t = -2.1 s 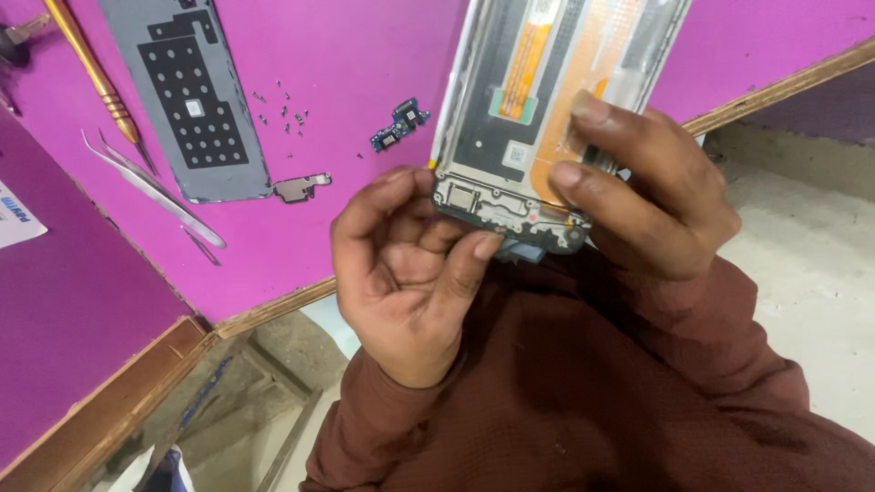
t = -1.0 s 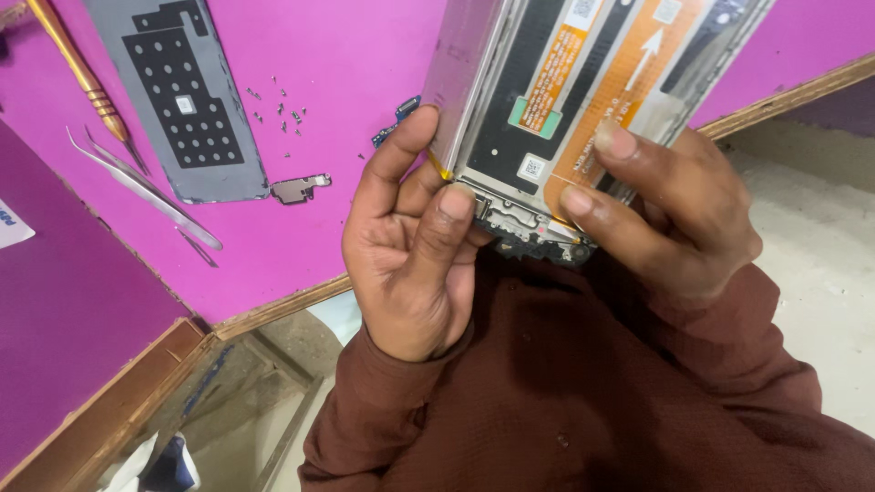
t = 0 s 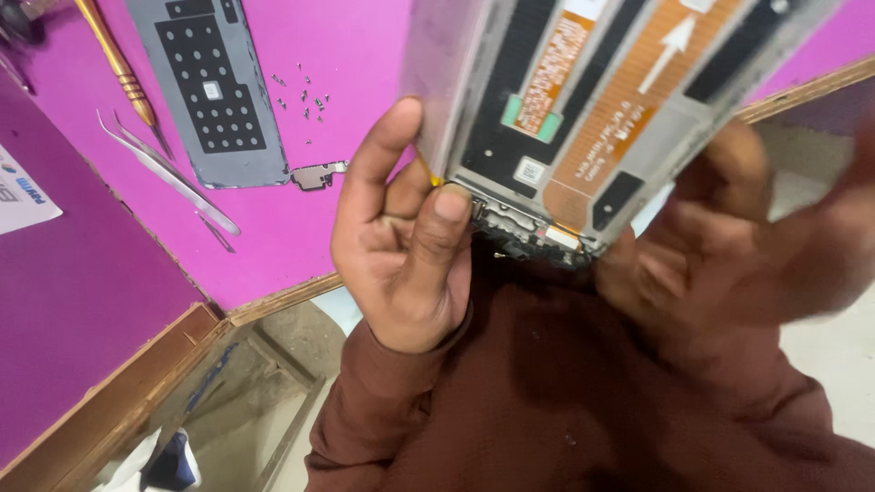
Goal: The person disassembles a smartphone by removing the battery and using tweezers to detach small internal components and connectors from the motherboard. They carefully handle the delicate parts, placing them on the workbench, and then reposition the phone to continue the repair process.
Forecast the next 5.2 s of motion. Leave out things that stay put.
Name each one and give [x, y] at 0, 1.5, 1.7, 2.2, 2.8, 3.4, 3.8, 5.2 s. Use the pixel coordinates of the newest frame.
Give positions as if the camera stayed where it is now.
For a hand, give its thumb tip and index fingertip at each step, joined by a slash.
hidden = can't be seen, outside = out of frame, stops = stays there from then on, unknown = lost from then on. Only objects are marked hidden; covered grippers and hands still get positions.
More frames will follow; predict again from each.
opened smartphone chassis: [602, 89] [529, 70] [532, 71] [548, 71] [536, 57] [543, 63] [533, 62] [577, 87]
silver battery with yellow edges: [444, 66] [350, 78] [354, 77] [358, 80] [377, 64] [373, 71] [369, 71] [383, 96]
left hand: [448, 196]/[407, 116] [431, 222]/[348, 165] [431, 221]/[350, 164] [453, 240]/[356, 184] [437, 210]/[367, 145] [449, 221]/[367, 169] [441, 218]/[366, 168] [467, 259]/[378, 202]
right hand: [588, 210]/[628, 164] [530, 230]/[521, 171] [537, 235]/[525, 176] [541, 235]/[535, 181] [541, 240]/[540, 163] [554, 218]/[537, 165] [565, 231]/[541, 170] [544, 239]/[540, 199]

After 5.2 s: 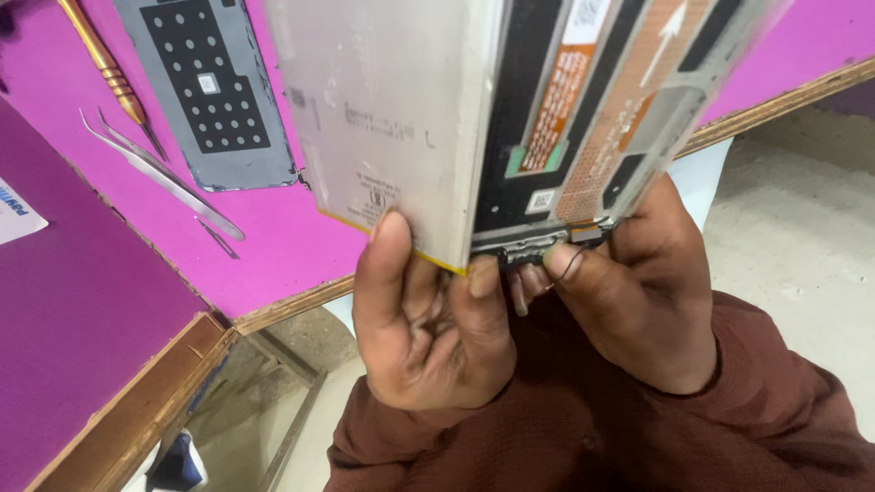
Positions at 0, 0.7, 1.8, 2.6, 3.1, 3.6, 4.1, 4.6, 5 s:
opened smartphone chassis: [595, 89] outside outside outside outside outside outside stops
silver battery with yellow edges: [386, 102] outside outside stops
small blue circuit board: hidden [417, 111] [417, 111] [414, 119] [412, 125] [413, 144] [380, 135] [308, 136] [265, 139]
left hand: [478, 272]/[383, 216] [519, 148]/[458, 73] [374, 240]/[367, 204] [437, 175]/[415, 131] [421, 155]/[392, 115] [419, 155]/[390, 141] [383, 139]/[362, 148] [356, 147]/[330, 145] [406, 159]/[362, 148]
right hand: [560, 250]/[554, 207] [604, 155]/[652, 75] [584, 98]/[593, 45] [547, 133]/[574, 52] [561, 126]/[565, 70] [559, 137]/[549, 92] [562, 111]/[579, 57] [552, 87]/[560, 36] [556, 64]/outside

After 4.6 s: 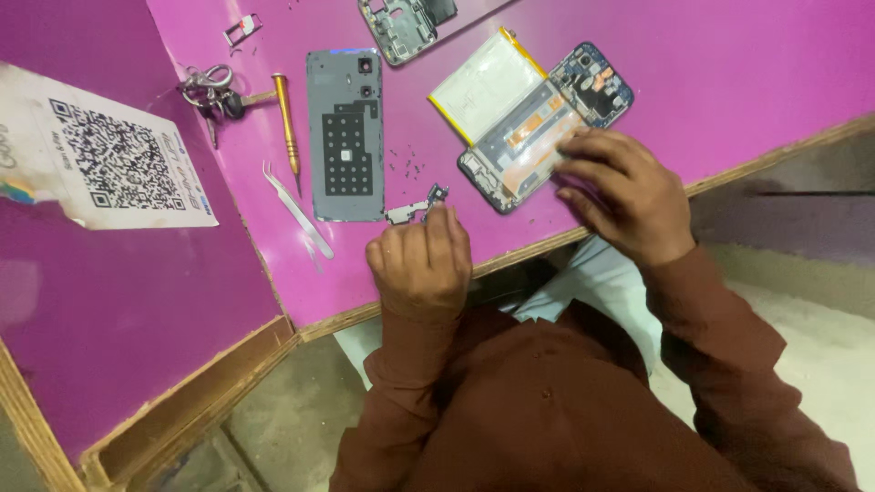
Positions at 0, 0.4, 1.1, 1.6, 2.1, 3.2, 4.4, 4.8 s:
small blue circuit board: [436, 198] [322, 174] stops
left hand: [449, 215]/[436, 211] [480, 217]/[459, 209] [570, 282]/[551, 274] outside outside outside [703, 481]/[632, 461] [418, 236]/[392, 207]
right hand: [557, 198]/[560, 172] [559, 185]/[560, 150] [544, 198]/[560, 148] [825, 324]/[822, 303] [841, 354]/[823, 329] outside/[856, 343] [644, 312]/[710, 301] [642, 262]/[627, 235]

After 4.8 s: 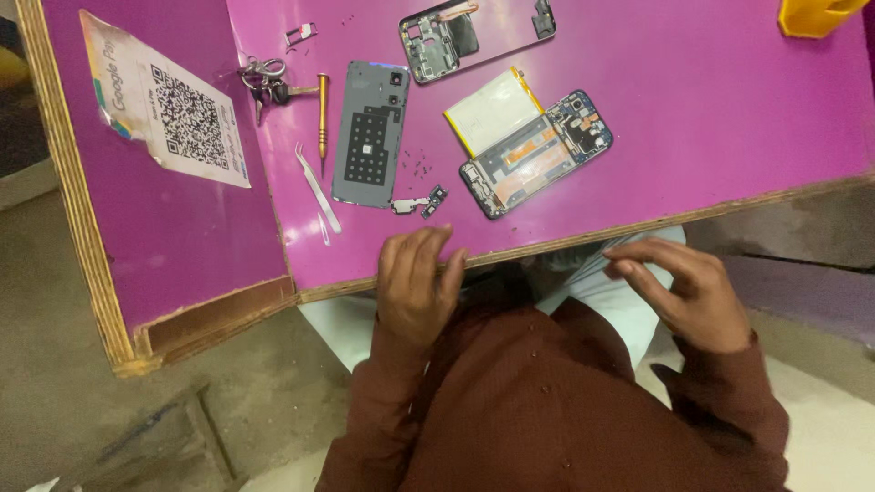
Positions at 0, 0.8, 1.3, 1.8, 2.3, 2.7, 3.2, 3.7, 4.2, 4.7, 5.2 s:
opened smartphone chassis: [537, 154] [537, 154] [537, 154] [537, 154] [455, 155] [457, 152] [472, 161] [478, 168] [480, 172] [479, 173] [473, 162]
silver battery with yellow edges: [494, 112] [494, 112] [494, 112] [494, 112] [494, 112] [494, 112] [421, 118] [439, 118] [459, 118] [460, 117] [470, 105]
left hand: [461, 249]/[445, 229] [438, 215]/[413, 199] [437, 216]/[423, 208] [381, 255]/[367, 246] [434, 219]/[415, 203] [426, 222]/[415, 210] [416, 218]/[408, 209] [421, 209]/[407, 201] [436, 206]/[400, 190] [433, 197]/[404, 190] [448, 190]/[395, 167]
right hand: [620, 271]/[609, 251] [473, 323]/[460, 293] [574, 456]/[541, 432] [487, 210]/[470, 184] [454, 207]/[432, 195] [448, 127]/[478, 84] [461, 141]/[516, 105] [479, 159]/[524, 122] [494, 173]/[532, 142] [495, 162]/[526, 146] [498, 154]/[526, 140]

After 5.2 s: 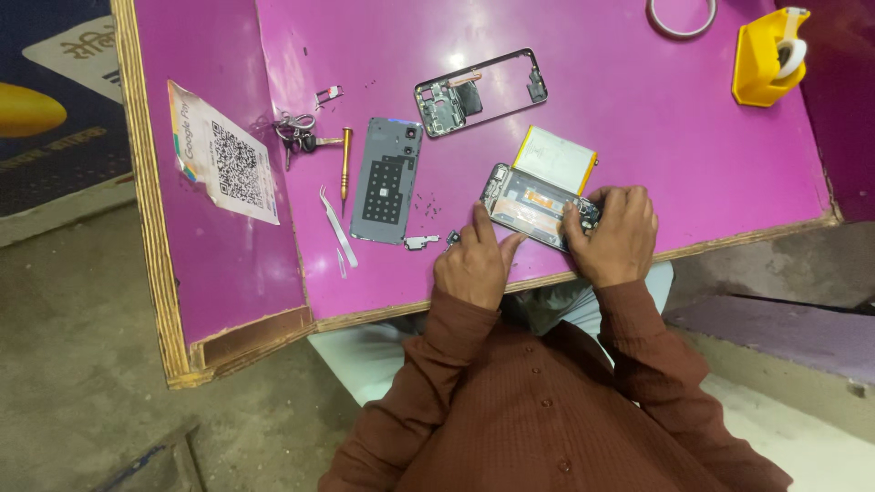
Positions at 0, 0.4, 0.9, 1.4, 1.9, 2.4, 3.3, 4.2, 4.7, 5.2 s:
opened smartphone chassis: [545, 212] [547, 211] [545, 209] [543, 215] [544, 211] [546, 214] [541, 223] [559, 217] [570, 222] [585, 245]
silver battery with yellow edges: [555, 160] [559, 160] [558, 163] [558, 163] [558, 163] [558, 163] [540, 176] [523, 174] [526, 206] [517, 228]
left hand: [523, 235]/[475, 203] [531, 235]/[479, 199] [553, 325]/[521, 273] [543, 298]/[523, 263] [523, 250]/[483, 203] [511, 243]/[470, 199] [509, 263]/[494, 177] [541, 256]/[496, 174] [486, 239]/[467, 189] [494, 289]/[496, 250]
right hand: [568, 208]/[598, 201] [571, 209]/[601, 205] [573, 211]/[602, 205] [571, 213]/[600, 207] [572, 209]/[601, 205] [574, 217]/[599, 210] [557, 279]/[589, 211] [615, 243]/[561, 247] [576, 214]/[559, 206] [594, 235]/[569, 211]

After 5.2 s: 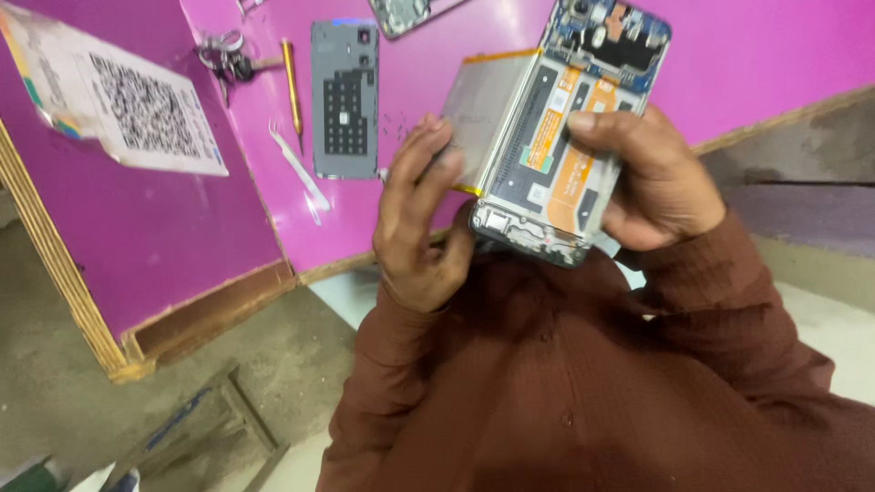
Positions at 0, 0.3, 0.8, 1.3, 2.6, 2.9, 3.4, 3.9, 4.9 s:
opened smartphone chassis: [571, 130] [554, 190] [501, 181] [460, 163] [464, 196] [466, 198] [466, 196] [466, 198] [476, 191]
silver battery with yellow edges: [485, 120] [448, 187] [400, 190] [363, 203] [391, 214] [392, 214] [389, 214] [375, 233] [370, 250]
left hand: [466, 201]/[458, 150] [507, 257]/[504, 260] [486, 252]/[481, 252] [466, 239]/[460, 250] [450, 243]/[473, 234] [462, 248]/[471, 241] [468, 247]/[471, 241] [485, 261]/[475, 276] [503, 291]/[487, 312]
right hand: [582, 116]/[551, 89] [569, 174]/[519, 150] [548, 139]/[479, 143] [511, 315]/[499, 230] [528, 274]/[544, 250] [528, 275]/[546, 256] [528, 282]/[544, 262] [537, 302]/[553, 292] [533, 323]/[559, 306]

